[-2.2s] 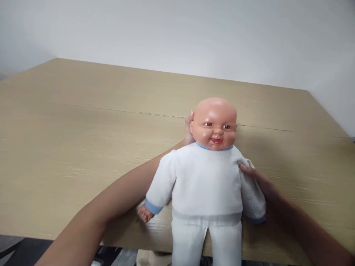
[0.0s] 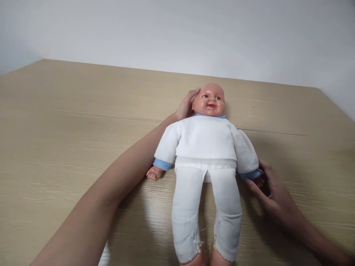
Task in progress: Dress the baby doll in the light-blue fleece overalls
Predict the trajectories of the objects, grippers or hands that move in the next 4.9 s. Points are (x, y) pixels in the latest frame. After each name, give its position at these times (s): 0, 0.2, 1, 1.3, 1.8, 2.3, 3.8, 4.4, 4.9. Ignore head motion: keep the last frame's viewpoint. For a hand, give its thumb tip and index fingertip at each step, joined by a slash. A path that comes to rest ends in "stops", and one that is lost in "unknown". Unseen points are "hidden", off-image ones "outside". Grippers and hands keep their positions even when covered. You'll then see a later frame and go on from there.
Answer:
left hand: (200, 84)/(211, 90) (198, 85)/(208, 89) (196, 86)/(207, 90) (195, 85)/(208, 89) (196, 86)/(207, 91) (196, 87)/(208, 92) (198, 88)/(212, 96) (180, 101)/(188, 103) (180, 141)/(179, 125)
right hand: (246, 179)/(247, 160) (246, 178)/(247, 160) (246, 177)/(246, 160) (245, 178)/(247, 161) (245, 178)/(247, 160) (245, 179)/(246, 161) (245, 179)/(246, 160) (244, 177)/(246, 157) (243, 172)/(246, 153)

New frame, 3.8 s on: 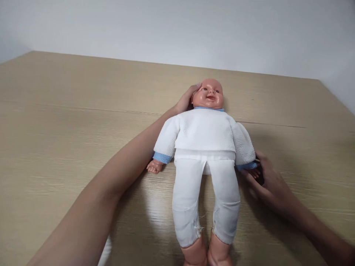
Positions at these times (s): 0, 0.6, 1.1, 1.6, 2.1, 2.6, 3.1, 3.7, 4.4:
baby doll in white outfit: (205, 146) (205, 145) (206, 144) (209, 137) stops
light-blue fleece overalls: hidden outside outside outside outside (223, 239) outside hidden hidden
left hand: (196, 80)/(210, 89) (178, 94)/(186, 96) (179, 135)/(177, 118) (183, 128)/(178, 116) outside (219, 255)/(210, 224) outside unknown
right hand: (243, 170)/(244, 153) (242, 168)/(244, 149) (241, 164)/(244, 145) (244, 157)/(250, 138) outside (238, 235)/(236, 225) outside unknown

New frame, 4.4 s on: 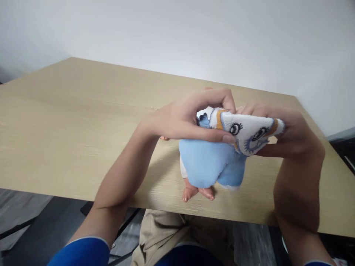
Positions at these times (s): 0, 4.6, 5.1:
light-blue fleece overalls: (222, 149) (218, 133) (221, 167)

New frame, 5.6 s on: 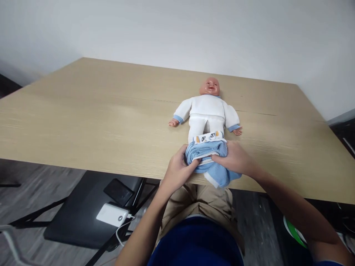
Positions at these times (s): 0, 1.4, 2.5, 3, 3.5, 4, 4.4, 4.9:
light-blue fleece overalls: (211, 157) (200, 162) (208, 146) (211, 148) (213, 147) stops
left hand: (198, 158)/(197, 153) (190, 162)/(191, 159) (191, 142)/(193, 142) (201, 134)/(199, 118) (223, 138)/(214, 135) (215, 146)/(217, 143) (213, 147)/(218, 145) (211, 148)/(214, 146)
right hand: (211, 155)/(212, 155) (201, 160)/(203, 155) (209, 153)/(207, 140) (218, 144)/(216, 137) (223, 148)/(218, 142) (227, 137)/(224, 138) (230, 137)/(225, 140) (228, 153)/(221, 152)

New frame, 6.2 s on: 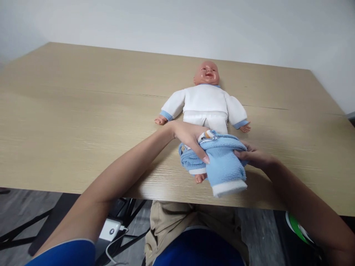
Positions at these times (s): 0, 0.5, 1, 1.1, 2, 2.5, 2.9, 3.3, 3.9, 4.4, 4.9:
light-blue fleece overalls: (219, 161) (218, 158) (216, 156) (216, 155) (215, 152) (218, 164) (221, 171) (223, 176) (224, 178) (222, 178) (217, 175)
left hand: (203, 171)/(212, 163) (199, 173)/(213, 167) (209, 164)/(216, 159) (209, 163)/(216, 159) (209, 164)/(216, 154) (217, 161)/(220, 157) (217, 171)/(220, 159) (220, 172)/(220, 159) (213, 170)/(215, 159) (211, 172)/(216, 158) (212, 173)/(215, 156)
right hand: (231, 155)/(226, 155) (239, 163)/(226, 162) (248, 177)/(216, 154) (248, 183)/(213, 150) (220, 153)/(218, 134) (220, 161)/(221, 150) (231, 180)/(235, 174) (230, 187)/(230, 186) (229, 186)/(228, 178) (224, 183)/(221, 174) (223, 180)/(221, 168)

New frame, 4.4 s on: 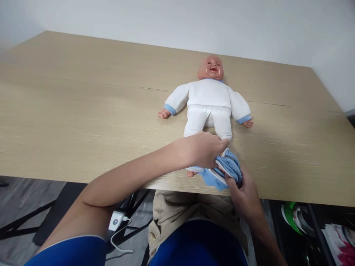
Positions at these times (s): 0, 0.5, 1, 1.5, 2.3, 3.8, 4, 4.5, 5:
light-blue fleece overalls: (225, 170) (220, 168) (217, 164) (227, 154) (219, 148) (207, 140) (205, 138) (205, 136) (209, 134)
left hand: (214, 164)/(219, 152) (215, 164)/(217, 149) (215, 161)/(217, 148) (225, 162)/(226, 140) (214, 158)/(212, 144) unknown
right hand: (227, 175)/(223, 166) (225, 172)/(223, 161) (226, 168)/(224, 159) (235, 161)/(242, 150) (232, 155)/(235, 147) (225, 125)/(222, 126) (225, 124)/(223, 125) (226, 122)/(225, 125) (229, 113)/(228, 115)

